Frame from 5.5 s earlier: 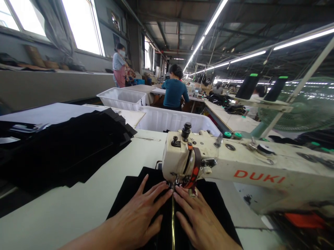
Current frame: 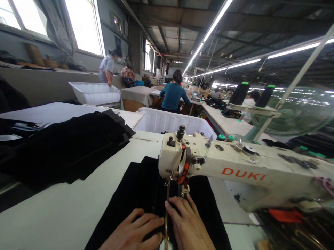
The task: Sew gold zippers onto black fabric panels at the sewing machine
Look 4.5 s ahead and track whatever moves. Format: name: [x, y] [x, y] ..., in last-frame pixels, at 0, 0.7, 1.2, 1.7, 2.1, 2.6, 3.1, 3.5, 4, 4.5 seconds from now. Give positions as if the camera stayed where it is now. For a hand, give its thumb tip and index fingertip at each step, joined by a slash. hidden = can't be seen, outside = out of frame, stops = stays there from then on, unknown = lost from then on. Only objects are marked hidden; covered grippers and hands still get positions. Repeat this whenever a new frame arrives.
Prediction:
black fabric panels joined by gold zipper: [157, 201] [153, 187] [152, 173] [154, 171] [151, 177] [151, 174] [151, 174] [152, 175] [153, 170] [153, 168]
left hand: [155, 239]/[163, 238] [154, 217]/[169, 207] [162, 201]/[165, 196] [162, 205]/[166, 197] [155, 206]/[169, 199] [155, 198]/[166, 194] [153, 201]/[167, 195] [151, 210]/[169, 198] [154, 201]/[170, 191] [158, 199]/[171, 187]

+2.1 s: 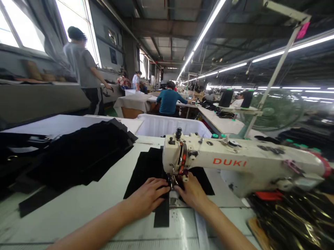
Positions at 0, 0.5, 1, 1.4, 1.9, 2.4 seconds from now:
black fabric panels joined by gold zipper: [157, 172] [156, 170] [156, 170] [157, 171] [158, 166] [158, 165]
left hand: [162, 195]/[174, 188] [162, 189]/[170, 185] [160, 192]/[171, 186] [159, 198]/[173, 188] [161, 191]/[173, 183] [164, 190]/[174, 179]
right hand: [179, 181]/[178, 174] [173, 188]/[170, 185] [173, 187]/[171, 187] [174, 189]/[170, 186] [174, 185]/[169, 183] [176, 184]/[170, 181]

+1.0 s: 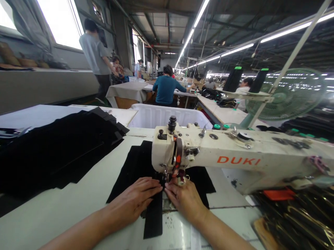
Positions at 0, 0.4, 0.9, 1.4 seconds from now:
black fabric panels joined by gold zipper: [147, 170] [148, 171] [149, 165] [149, 164]
left hand: [151, 196]/[165, 189] [150, 204]/[167, 191] [152, 195]/[168, 184] [157, 194]/[169, 180]
right hand: [167, 188]/[165, 189] [169, 191]/[164, 188] [168, 187]/[163, 184] [170, 185]/[164, 181]

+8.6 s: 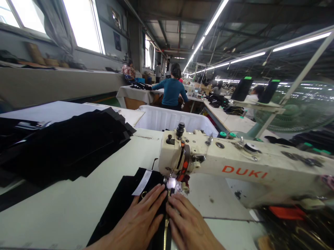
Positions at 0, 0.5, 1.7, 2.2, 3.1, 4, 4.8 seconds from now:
black fabric panel with white label: [133, 212] [135, 210] [136, 203] [136, 205] [131, 211] [127, 225] [127, 227]
gold zipper on black tape: [167, 222] [167, 221] [168, 214] [159, 147] [187, 205] [167, 240] [166, 238]
left hand: [158, 213]/[169, 191] [155, 213]/[169, 194] [157, 208]/[169, 187] [158, 219]/[168, 195] [131, 218]/[138, 222] outside outside
right hand: [173, 218]/[164, 206] [177, 204]/[167, 191] [173, 198]/[166, 188] [177, 202]/[167, 192] [205, 219]/[201, 227] outside outside

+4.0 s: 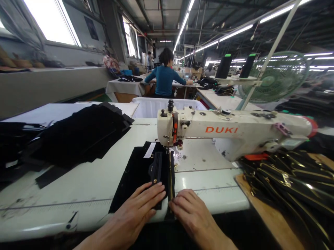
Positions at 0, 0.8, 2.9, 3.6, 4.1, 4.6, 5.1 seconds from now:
black fabric panel with white label: [142, 177] [142, 178] hidden [143, 169] [142, 165] [143, 158] [145, 149]
gold zipper on black tape: [171, 182] [171, 180] [169, 160] [171, 177] [171, 176] [170, 167] [169, 163]
left hand: [153, 208]/[167, 194] [158, 213]/[173, 201] unknown
right hand: [174, 213]/[167, 211] [176, 214]/[168, 215] [173, 159]/[173, 152] [175, 155]/[176, 156] [176, 152]/[173, 149] [177, 161]/[168, 153] [178, 162]/[169, 161]

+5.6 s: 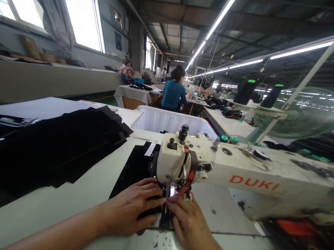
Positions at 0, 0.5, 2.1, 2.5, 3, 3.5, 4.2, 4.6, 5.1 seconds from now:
black fabric panel with white label: [137, 174] [138, 170] [207, 214] [204, 233] [203, 231] [202, 227] [200, 223] [201, 222] [201, 225]
gold zipper on black tape: [167, 200] [166, 194] [172, 218] [163, 236] [165, 224] [165, 229] [166, 225] [165, 224] [165, 227]
plain black fabric panel: hidden hidden [53, 139] [116, 223] [126, 226] [128, 224] [128, 218] stops
left hand: [156, 218]/[171, 205] [156, 216]/[171, 199] [81, 155]/[75, 158] [132, 228]/[125, 241] [154, 234]/[164, 211] [152, 242]/[171, 216] [147, 240]/[168, 209] [148, 241]/[167, 211] [158, 230]/[161, 219]
right hand: [178, 214]/[163, 203] [179, 212]/[164, 196] [181, 231]/[176, 219] [170, 235]/[159, 215] [171, 239]/[162, 220] [175, 236]/[164, 217] [175, 236]/[166, 215] [174, 234]/[165, 214] [170, 233]/[163, 216]

